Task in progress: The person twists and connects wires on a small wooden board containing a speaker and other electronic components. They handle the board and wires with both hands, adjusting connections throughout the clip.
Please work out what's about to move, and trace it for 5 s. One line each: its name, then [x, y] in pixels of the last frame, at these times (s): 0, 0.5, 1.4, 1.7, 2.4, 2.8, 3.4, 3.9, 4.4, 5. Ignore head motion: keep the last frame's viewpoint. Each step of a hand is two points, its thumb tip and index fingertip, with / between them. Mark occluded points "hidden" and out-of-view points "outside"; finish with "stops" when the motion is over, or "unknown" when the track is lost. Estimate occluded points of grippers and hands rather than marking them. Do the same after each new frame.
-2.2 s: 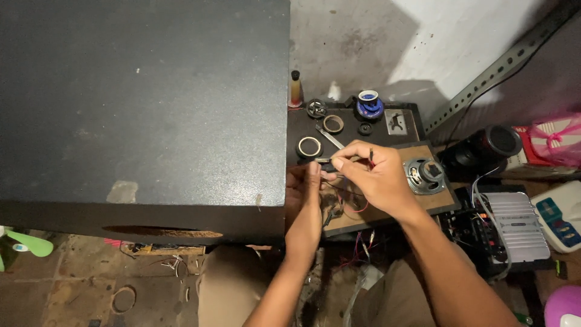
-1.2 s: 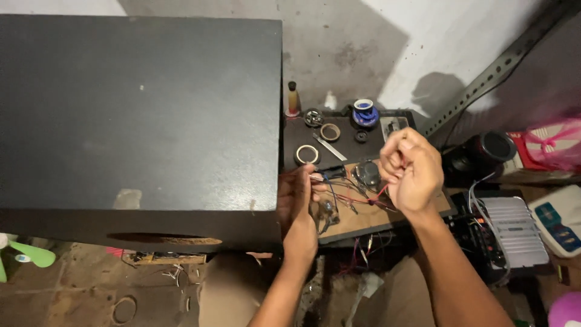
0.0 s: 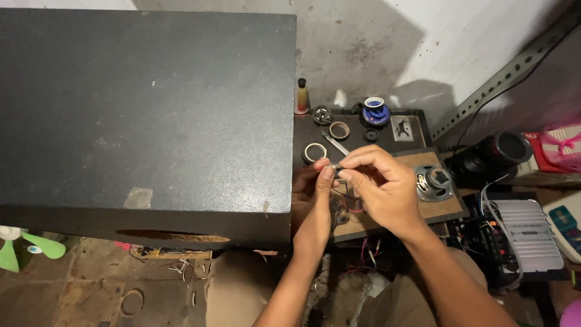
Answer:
red and black wires with connectors: [335, 171] [327, 167] [329, 160] [329, 160] [336, 172] stops
left hand: [330, 167]/[328, 161] [318, 158]/[327, 154] [336, 172]/[332, 167] [334, 166]/[328, 162] [322, 158]/[327, 160] [325, 161]/[325, 160] [325, 154]/[319, 156] [328, 165]/[326, 163] [329, 151]/[317, 169] [334, 159]/[325, 167]
right hand: [341, 168]/[343, 166] [330, 168]/[332, 168] [336, 151]/[339, 143] [337, 154]/[341, 143] [352, 172]/[351, 167] [345, 183]/[342, 181] [345, 183]/[339, 181] [347, 181]/[341, 180] [341, 170]/[338, 176] [341, 176]/[337, 180]

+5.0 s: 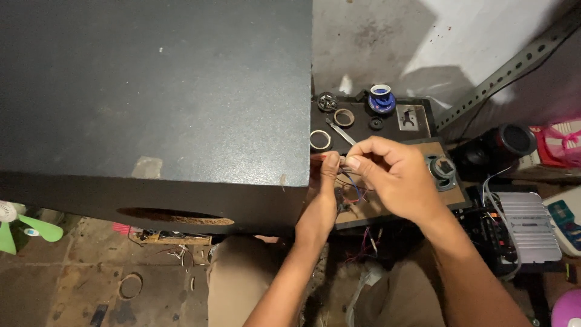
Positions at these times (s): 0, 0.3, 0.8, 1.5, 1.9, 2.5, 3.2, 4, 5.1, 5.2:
left hand: [344, 144]/[331, 154] [337, 152]/[332, 155] [342, 139]/[329, 179] [340, 153]/[327, 185] [339, 142]/[329, 157] [332, 143]/[320, 151] [355, 162]/[330, 167] [351, 146]/[331, 181] [344, 158]/[343, 161] [344, 159]/[344, 162]
right hand: [351, 161]/[346, 166] [357, 159]/[349, 159] [361, 159]/[352, 162] [356, 161]/[349, 165] [359, 160]/[352, 160] [360, 154]/[351, 159] [359, 155]/[355, 157] [360, 156]/[356, 159] [368, 155]/[363, 158] [366, 153]/[361, 153]

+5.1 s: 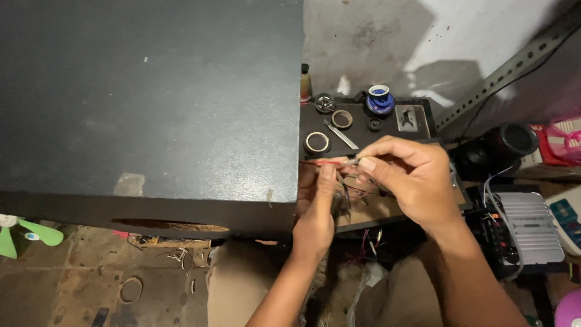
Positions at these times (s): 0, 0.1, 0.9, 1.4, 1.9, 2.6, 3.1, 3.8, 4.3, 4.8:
red and black wires with connectors: [344, 163] [344, 164] [339, 172] [341, 175] [337, 172] [340, 173] [340, 172] [340, 173] [343, 173] [330, 175]
left hand: [340, 162]/[339, 164] [340, 163]/[340, 165] [337, 148]/[343, 149] [347, 144]/[339, 182] [325, 199]/[315, 172] [341, 177]/[340, 174] [339, 172]/[337, 174] [333, 169]/[339, 164] [339, 164]/[344, 161] [351, 198]/[339, 187]
right hand: [363, 159]/[359, 162] [362, 157]/[357, 156] [348, 185]/[342, 183] [344, 184]/[340, 184] [345, 184]/[340, 184] [347, 181]/[340, 178] [345, 181]/[340, 181] [345, 183]/[339, 188] [346, 182]/[340, 184] [399, 158]/[391, 151]

